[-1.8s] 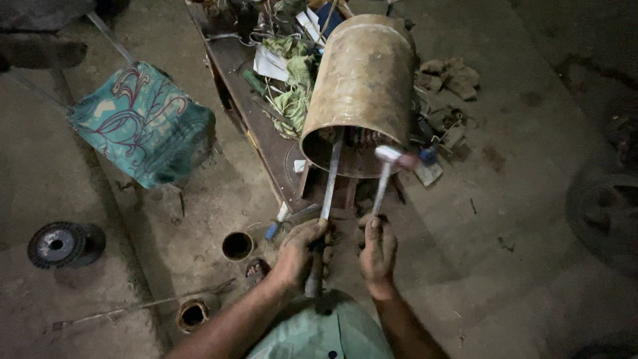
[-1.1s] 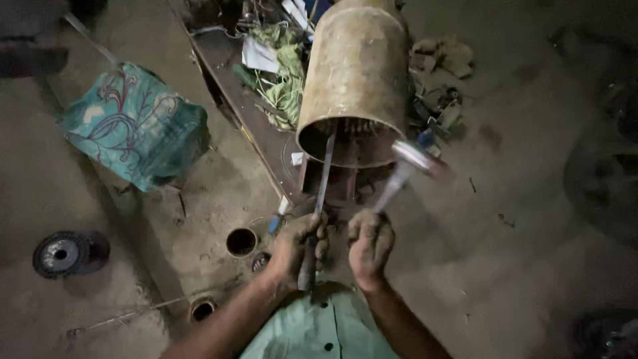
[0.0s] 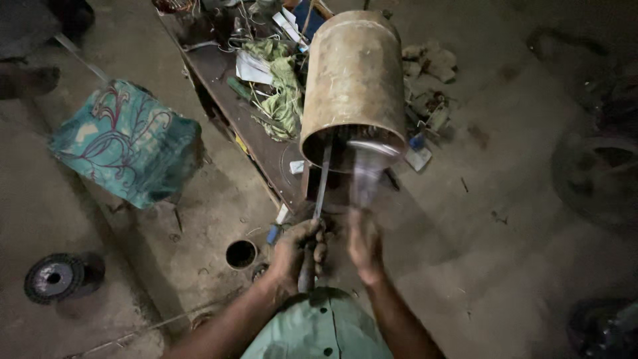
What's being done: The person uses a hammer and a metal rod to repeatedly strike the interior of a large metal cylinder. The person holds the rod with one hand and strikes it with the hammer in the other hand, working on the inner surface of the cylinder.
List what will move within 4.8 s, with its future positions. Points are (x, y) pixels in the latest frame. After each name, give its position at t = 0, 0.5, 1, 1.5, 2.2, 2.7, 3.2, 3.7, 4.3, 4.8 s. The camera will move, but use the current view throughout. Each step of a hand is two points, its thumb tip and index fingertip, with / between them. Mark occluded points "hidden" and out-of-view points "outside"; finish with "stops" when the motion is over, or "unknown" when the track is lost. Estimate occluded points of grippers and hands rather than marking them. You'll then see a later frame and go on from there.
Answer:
small metal hammer: (366, 177) (471, 97) (350, 25) (278, 36) (268, 27) (279, 26) (288, 28) (292, 31) (473, 91) (462, 61)
flat metal rod with dark handle: (319, 204) (336, 207) (304, 199) (276, 177) (300, 170) (273, 175) (308, 190) (259, 230) (269, 232) (301, 219)
large beige metal cylinder (motor housing): (354, 90) (354, 90) (343, 94) (344, 95) (341, 93) (342, 95) (341, 95) (346, 97) (358, 95) (352, 95)
left hand: (313, 222)/(319, 235) (339, 226)/(345, 224) (295, 240)/(295, 216) (265, 221)/(261, 210) (300, 217)/(282, 196) (248, 224)/(256, 193) (310, 237)/(312, 235) (218, 283)/(221, 255) (240, 277)/(236, 268) (280, 256)/(284, 228)
right hand: (362, 214)/(354, 227) (443, 154)/(428, 172) (368, 60)/(372, 49) (306, 62)/(322, 65) (305, 59)/(314, 56) (309, 58)/(325, 63) (307, 59)/(325, 63) (316, 60)/(329, 63) (442, 105)/(434, 129) (426, 66)/(412, 65)

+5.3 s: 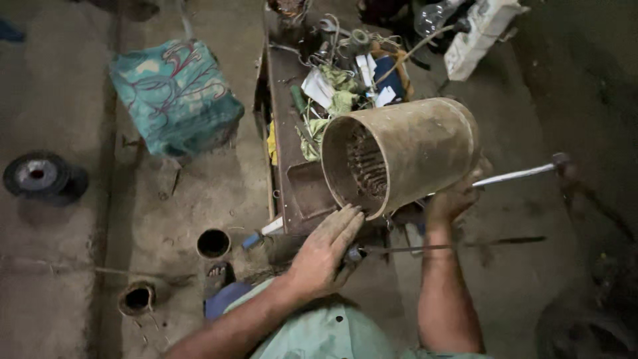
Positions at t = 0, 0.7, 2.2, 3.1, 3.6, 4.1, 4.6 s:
small metal hammer: (520, 174) (498, 75) (447, 219) (372, 262) (384, 277) (373, 262) (386, 253)
flat metal rod with dark handle: (439, 246) (483, 279) (317, 247) (322, 250) (324, 256) (342, 246) (348, 246)
left hand: (354, 259)/(361, 213) (398, 284)/(404, 234) (284, 252)/(283, 275) (288, 279)/(292, 281) (309, 283)/(304, 269) (327, 253)/(335, 271) (340, 246)/(347, 274)
right hand: (480, 169)/(458, 161) (472, 96)/(473, 120) (418, 247)/(416, 253) (365, 304)/(365, 290) (374, 315)/(365, 317) (376, 306)/(380, 303) (393, 297)/(403, 290)

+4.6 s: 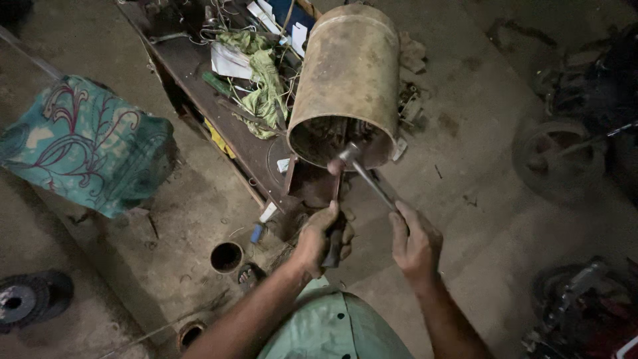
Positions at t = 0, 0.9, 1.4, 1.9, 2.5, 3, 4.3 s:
small metal hammer: (371, 182) (365, 165) (363, 183) (356, 192) (359, 174) (365, 171) (365, 178)
left hand: (330, 199)/(349, 217) (345, 202)/(359, 224) (331, 189)/(353, 211) (332, 204)/(341, 222) (341, 207)/(345, 223) (337, 206)/(342, 223) (333, 204)/(342, 226)
right hand: (395, 213)/(400, 203) (411, 212)/(402, 190) (407, 228)/(402, 205) (392, 233)/(390, 212) (395, 221)/(392, 200) (390, 216)/(394, 194) (388, 222)/(387, 230)

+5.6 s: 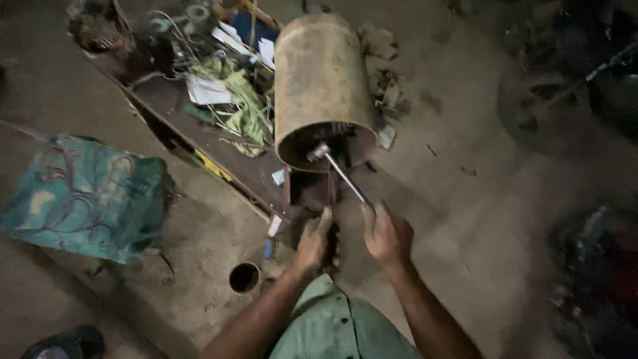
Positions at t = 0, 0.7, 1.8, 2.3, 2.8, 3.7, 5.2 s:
small metal hammer: (342, 176) (354, 163) (319, 125) (376, 157) (357, 167) (344, 175) (341, 167)
flat metal rod with dark handle: (330, 197) (321, 198) (290, 199) (304, 203) (313, 198) stops
left hand: (327, 208)/(338, 230) (327, 216)/(328, 222) (297, 219)/(299, 208) (300, 217)/(319, 228) (308, 214)/(308, 212) (315, 214)/(322, 221) (312, 215)/(312, 213)
right hand: (367, 209)/(377, 221) (376, 201)/(380, 214) (349, 129)/(363, 95) (361, 188)/(360, 188) (369, 202)/(360, 210) (357, 216)/(360, 208) (363, 202)/(363, 212)

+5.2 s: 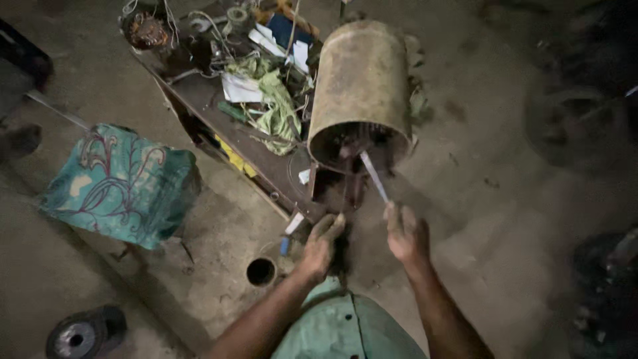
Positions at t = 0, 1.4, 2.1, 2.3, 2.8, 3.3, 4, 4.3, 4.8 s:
small metal hammer: (372, 174) (391, 188) (356, 169) (371, 179) (371, 208) (429, 78) (408, 11) (424, 74) (432, 95)
flat metal rod with dark handle: (345, 199) (334, 217) (331, 208) (330, 206) (321, 223) (262, 238) (262, 284) (271, 274) (287, 250)
large beige metal cylinder (motor housing): (361, 97) (361, 97) (361, 97) (361, 97) (361, 97) (361, 97) (341, 98) (351, 95) (347, 84)
left hand: (342, 219)/(340, 218) (339, 264)/(335, 257) (329, 219)/(334, 228) (326, 220)/(333, 223) (313, 269)/(311, 261) (288, 270)/(281, 269) (284, 301)/(284, 305) (291, 295)/(288, 293) (295, 277)/(304, 285)
right hand: (392, 210)/(392, 220) (412, 218)/(400, 227) (376, 199)/(377, 219) (390, 208)/(383, 215) (395, 230)/(393, 240) (428, 112)/(430, 129) (386, 45)/(392, 62) (401, 105)/(407, 113) (417, 135)/(407, 147)

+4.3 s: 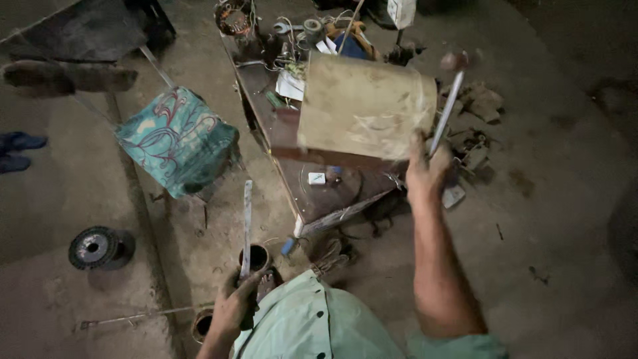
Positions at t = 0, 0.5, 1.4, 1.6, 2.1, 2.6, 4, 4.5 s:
small metal hammer: (447, 110) (442, 129) (422, 163) (403, 199) (400, 168) (390, 165) stops
flat metal rod with dark handle: (246, 249) (266, 232) (313, 231) (335, 222) (361, 203) stops
left hand: (255, 275)/(254, 274) (262, 258)/(268, 271) (303, 253)/(304, 267) (328, 233)/(331, 252) (353, 205)/(364, 224) stops
right hand: (413, 132)/(422, 145) (415, 163)/(407, 175) (404, 192)/(416, 207) (394, 222)/(400, 234) (408, 208)/(411, 213) (400, 194)/(403, 198) (401, 198)/(411, 207) (405, 202)/(409, 207)

